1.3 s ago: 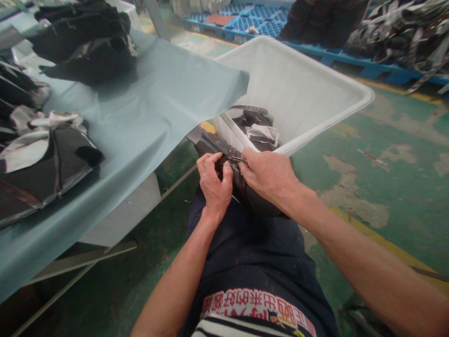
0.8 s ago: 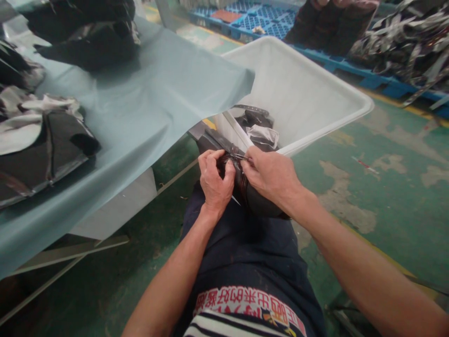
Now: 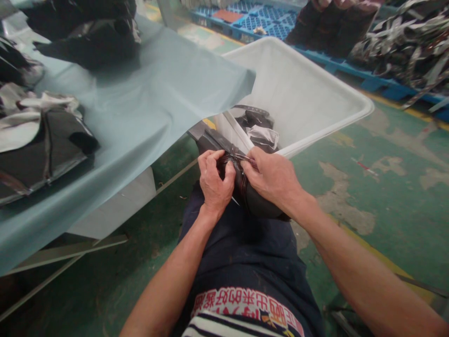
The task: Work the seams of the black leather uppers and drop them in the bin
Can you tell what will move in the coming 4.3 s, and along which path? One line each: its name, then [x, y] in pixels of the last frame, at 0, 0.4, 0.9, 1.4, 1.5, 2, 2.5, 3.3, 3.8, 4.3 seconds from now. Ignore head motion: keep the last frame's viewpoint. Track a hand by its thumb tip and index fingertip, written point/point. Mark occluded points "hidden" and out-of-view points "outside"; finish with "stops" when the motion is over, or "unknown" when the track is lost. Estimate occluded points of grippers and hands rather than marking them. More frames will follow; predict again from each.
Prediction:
small purple-handled metal snips: [246, 158] [255, 154] [252, 158] stops

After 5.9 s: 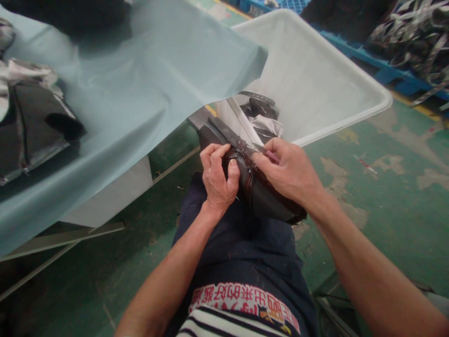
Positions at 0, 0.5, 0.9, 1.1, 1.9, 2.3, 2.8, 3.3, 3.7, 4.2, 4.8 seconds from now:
black leather upper with brown seams: [247, 179] [251, 172] [251, 173] [250, 174] [248, 176] [246, 173] [246, 170] [243, 171] [242, 171] [242, 174] [239, 147]
small purple-handled metal snips: [265, 153] [274, 150] [274, 153] [273, 158] [255, 156] [254, 156] [255, 157] [254, 156] [252, 156] [250, 155] [243, 151]
left hand: [232, 161]/[229, 148] [233, 162]/[230, 147] [230, 161]/[229, 148] [230, 161]/[229, 147] [230, 160]/[229, 147] [232, 153]/[229, 147] [234, 144]/[228, 148] [229, 148]/[228, 148] [232, 146]/[229, 148] [228, 149]/[227, 148] [231, 152]/[231, 150]
right hand: [256, 154]/[263, 162] [265, 152]/[271, 159] [265, 153]/[269, 158] [263, 157]/[266, 163] [255, 156]/[256, 162] [256, 155]/[254, 162] [257, 156]/[253, 163] [256, 157]/[253, 161] [256, 156]/[253, 160] [254, 153]/[254, 159] [250, 151]/[251, 157]

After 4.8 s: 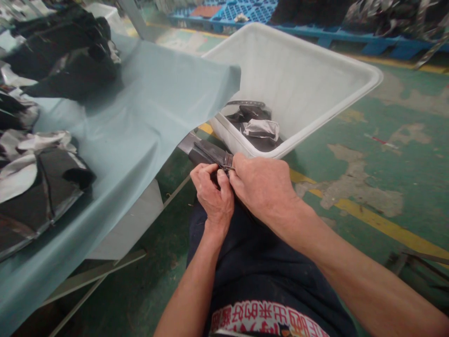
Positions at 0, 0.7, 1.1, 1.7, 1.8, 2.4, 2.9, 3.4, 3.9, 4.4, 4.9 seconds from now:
black leather upper with brown seams: [226, 166] [237, 193] [239, 194] [239, 196] [239, 196] [238, 197] [241, 188] [244, 193] [243, 194] [253, 200] [252, 202]
small purple-handled metal snips: [231, 168] [234, 168] [233, 167] [233, 164] [233, 163] [223, 156] [222, 134] [242, 162] [242, 166] [253, 175] [251, 173]
left hand: [219, 171]/[219, 169] [219, 172]/[219, 171] [218, 173]/[219, 172] [218, 171]/[219, 171] [218, 171]/[218, 171] [219, 170]/[220, 171] [220, 171]/[220, 170] [215, 169]/[219, 172] [222, 172]/[221, 173] [233, 182]/[230, 181] [231, 181]/[219, 176]
right hand: [236, 168]/[240, 171] [234, 170]/[238, 171] [232, 169]/[235, 169] [229, 165]/[230, 166] [230, 164]/[230, 166] [227, 158]/[227, 158] [227, 132]/[226, 147] [236, 165]/[242, 172] [239, 169]/[243, 174] [248, 178]/[252, 183] [249, 178]/[251, 179]

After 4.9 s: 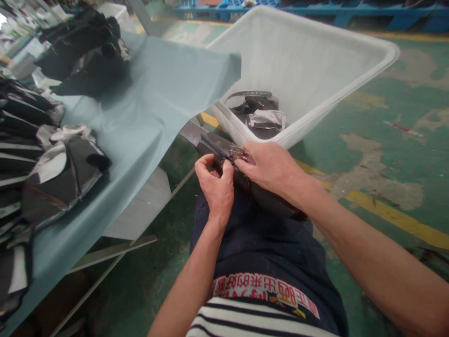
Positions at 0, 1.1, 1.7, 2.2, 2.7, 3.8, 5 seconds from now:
small purple-handled metal snips: [242, 154] [234, 150] [238, 146] [240, 147] [237, 151] [244, 147] [249, 157]
right hand: [240, 158]/[243, 161] [236, 157]/[244, 160] [234, 157]/[243, 158] [235, 157]/[245, 161] [237, 158]/[234, 153] [236, 154]/[242, 153] [243, 158]/[248, 164]

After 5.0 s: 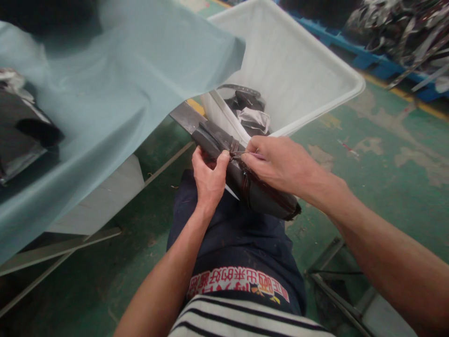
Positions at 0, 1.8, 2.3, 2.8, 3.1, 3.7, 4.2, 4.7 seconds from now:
small purple-handled metal snips: [251, 155] hidden hidden [249, 147] [247, 146] [242, 146] [240, 150] [244, 147]
left hand: [225, 151]/[209, 144] [228, 153]/[208, 144] [228, 153]/[210, 144] [226, 152]/[210, 144] [226, 152]/[212, 144] [229, 155]/[215, 147] [229, 160]/[219, 147] [228, 161]/[214, 146]

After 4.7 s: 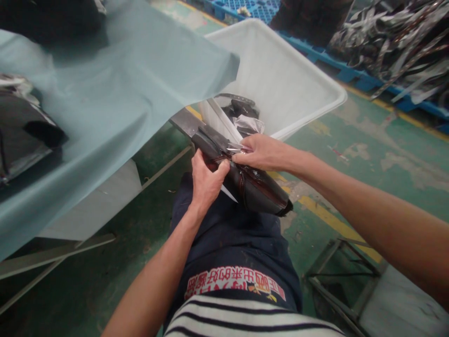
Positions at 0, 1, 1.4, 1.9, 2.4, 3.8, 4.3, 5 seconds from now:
left hand: [225, 161]/[212, 148] [227, 161]/[210, 150] [226, 162]/[209, 149] [223, 160]/[201, 150] [222, 154]/[195, 142] [208, 145]/[193, 122] [203, 140]/[191, 121] [198, 131]/[195, 124]
right hand: [237, 158]/[247, 160] [231, 159]/[243, 161] [234, 151]/[242, 155] stops

